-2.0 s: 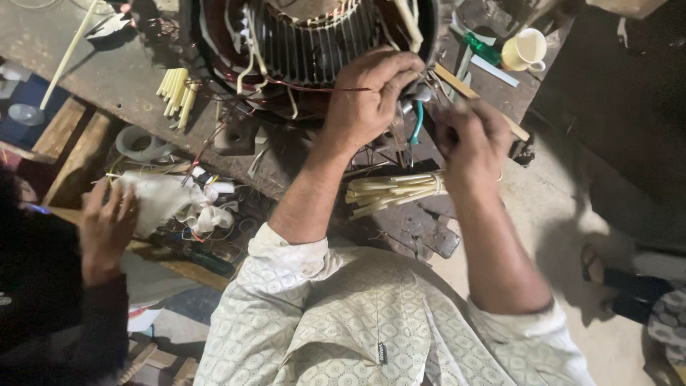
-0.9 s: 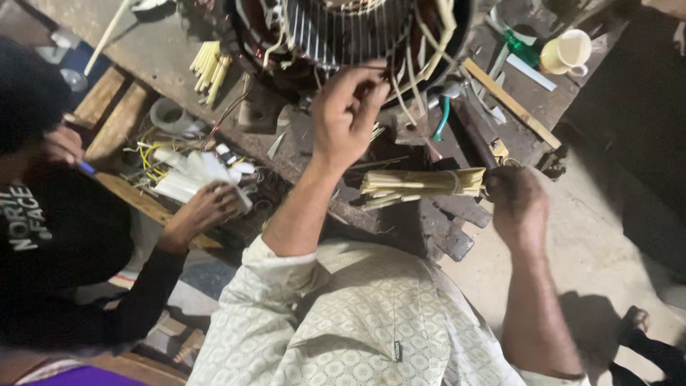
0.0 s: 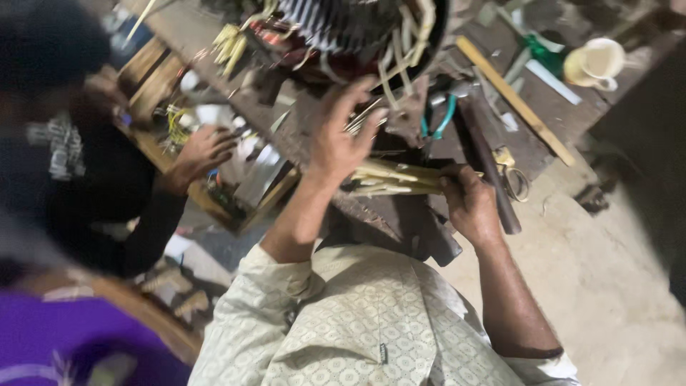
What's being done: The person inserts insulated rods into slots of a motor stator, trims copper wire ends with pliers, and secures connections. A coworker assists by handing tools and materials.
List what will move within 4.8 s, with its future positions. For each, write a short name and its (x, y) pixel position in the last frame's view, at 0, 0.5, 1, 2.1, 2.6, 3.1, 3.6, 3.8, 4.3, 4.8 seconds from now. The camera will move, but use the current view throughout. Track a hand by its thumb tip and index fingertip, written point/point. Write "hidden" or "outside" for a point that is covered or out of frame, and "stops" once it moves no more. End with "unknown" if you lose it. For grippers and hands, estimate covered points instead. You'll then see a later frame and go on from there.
tied bundle of yellow insulating sleeves: (405, 179) (411, 177) (415, 179) (400, 179) (389, 199) stops
left hand: (384, 111)/(373, 82) (354, 152)/(338, 130) (290, 165)/(260, 150) (398, 72)/(402, 37) (408, 55)/(412, 32) (399, 124)/(390, 77) (354, 180)/(357, 161) (266, 162)/(271, 159) (293, 209)/(294, 203) (302, 169)/(303, 161)
right hand: (446, 180)/(445, 174) (451, 189)/(460, 181) (440, 201)/(456, 201) (450, 162)/(449, 155) (443, 166)/(442, 159) (414, 203)/(414, 196) (385, 241)/(382, 228) (396, 237)/(392, 225) (372, 261)/(363, 251) (376, 235)/(371, 225)

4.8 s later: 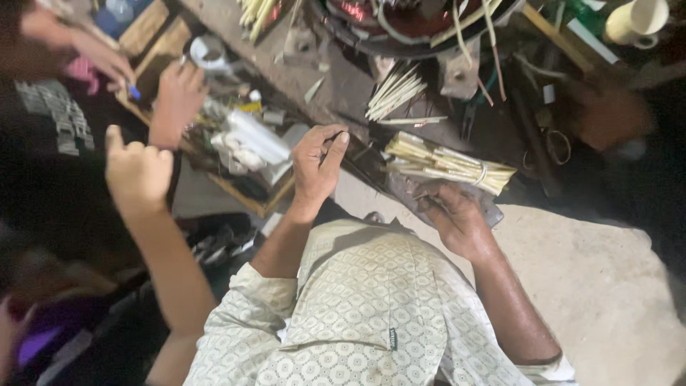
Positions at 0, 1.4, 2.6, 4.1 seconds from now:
left hand: (346, 138)/(344, 130) (355, 68)/(364, 57) (427, 12)/outside (430, 32)/outside
right hand: (423, 204)/(418, 194) (402, 149)/(401, 141) (470, 131)/(478, 122) (474, 126)/(486, 110)

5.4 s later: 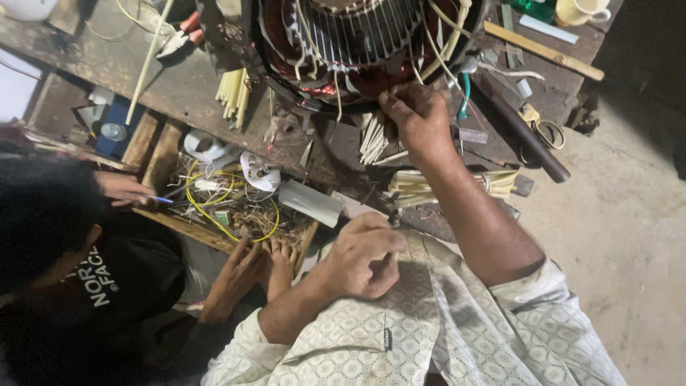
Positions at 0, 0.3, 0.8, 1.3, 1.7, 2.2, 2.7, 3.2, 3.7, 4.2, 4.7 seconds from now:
left hand: (388, 239)/(392, 239) (374, 129)/(373, 102) (365, 41)/(366, 1) (352, 113)/(354, 57) (349, 122)/(349, 77) (357, 117)/(370, 103) (368, 114)/(379, 108) (364, 153)/(378, 150) (341, 134)/(354, 134) (362, 139)/(373, 137) (339, 207)/(347, 203)
right hand: (384, 95)/(386, 100) (403, 146)/(405, 155) (428, 162)/(426, 162) (383, 105)/(386, 81) (373, 99)/(380, 84) (367, 128)/(377, 116) (373, 206)/(385, 202) (374, 94)/(367, 83) (375, 131)/(374, 133) (418, 109)/(418, 128) (399, 95)/(397, 111)

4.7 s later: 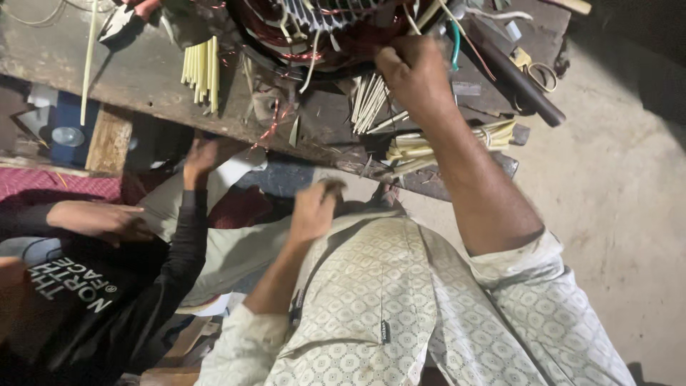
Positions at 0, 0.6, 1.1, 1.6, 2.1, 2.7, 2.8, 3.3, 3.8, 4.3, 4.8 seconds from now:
tied bundle of yellow insulating sleeves: (454, 145) (458, 161) (459, 150) (502, 63) (487, 64) stops
left hand: (334, 182)/(341, 177) (383, 72)/(396, 60) (374, 123)/(382, 118) (379, 144)/(386, 139) (377, 178)/(379, 183) (376, 66)/(390, 62) (378, 67)/(389, 59) (373, 120)/(381, 106) (337, 142)/(339, 141) (370, 66)/(374, 52) (372, 152)/(382, 144)
right hand: (384, 52)/(383, 70) (405, 184)/(409, 198) (430, 136)/(446, 129) (420, 79)/(437, 67) (356, 72)/(348, 63) (395, 138)/(387, 141) (400, 163)/(391, 165) (371, 83)/(373, 73) (387, 100)/(373, 94) (416, 161)/(405, 160) (367, 58)/(370, 57)

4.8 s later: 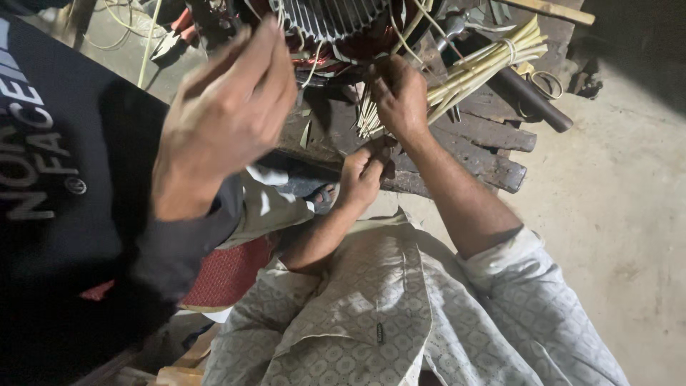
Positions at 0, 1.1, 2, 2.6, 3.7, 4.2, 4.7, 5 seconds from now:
short white insulating sleeve: hidden hidden hidden hidden hidden (421, 150) (416, 163) (417, 163)
left hand: (381, 158)/(390, 151) (351, 126)/(362, 123) (356, 84)/(362, 74) (341, 196)/(349, 195) (347, 197)/(356, 193) (391, 126)/(389, 105) (402, 127)/(405, 124) (404, 128)/(406, 125)
right hand: (374, 71)/(377, 70) (441, 137)/(433, 141) (406, 125)/(402, 130) (397, 156)/(397, 154) (393, 123)/(390, 113) (429, 160)/(429, 153) (421, 181)/(422, 184) (422, 180)/(422, 183)

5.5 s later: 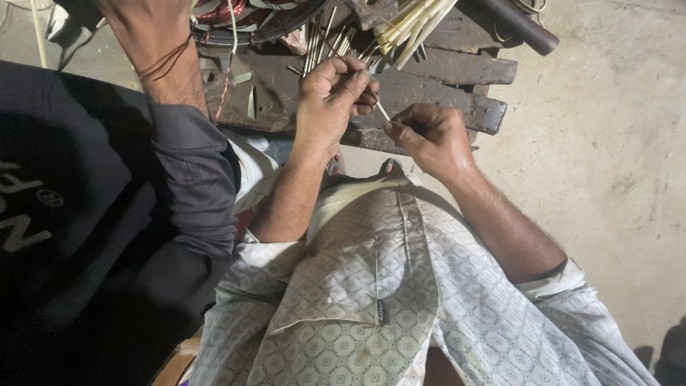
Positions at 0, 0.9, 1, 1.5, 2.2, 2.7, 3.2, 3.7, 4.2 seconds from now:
short white insulating sleeve: (383, 110) (372, 96) (371, 92) (342, 56) outside outside stops
left hand: (363, 73)/(364, 68) (362, 76)/(362, 71) (363, 74)/(365, 71) (315, 71)/(297, 32) (306, 17)/outside (320, 27)/outside outside (289, 101)/(283, 95) (293, 44)/(306, 40)
right hand: (391, 127)/(394, 129) (385, 123)/(388, 119) (378, 114)/(381, 112) (344, 72)/(350, 78) outside/(324, 2) (338, 74)/(344, 86) (356, 63)/(357, 79) (364, 99)/(357, 88) (364, 82)/(363, 76)

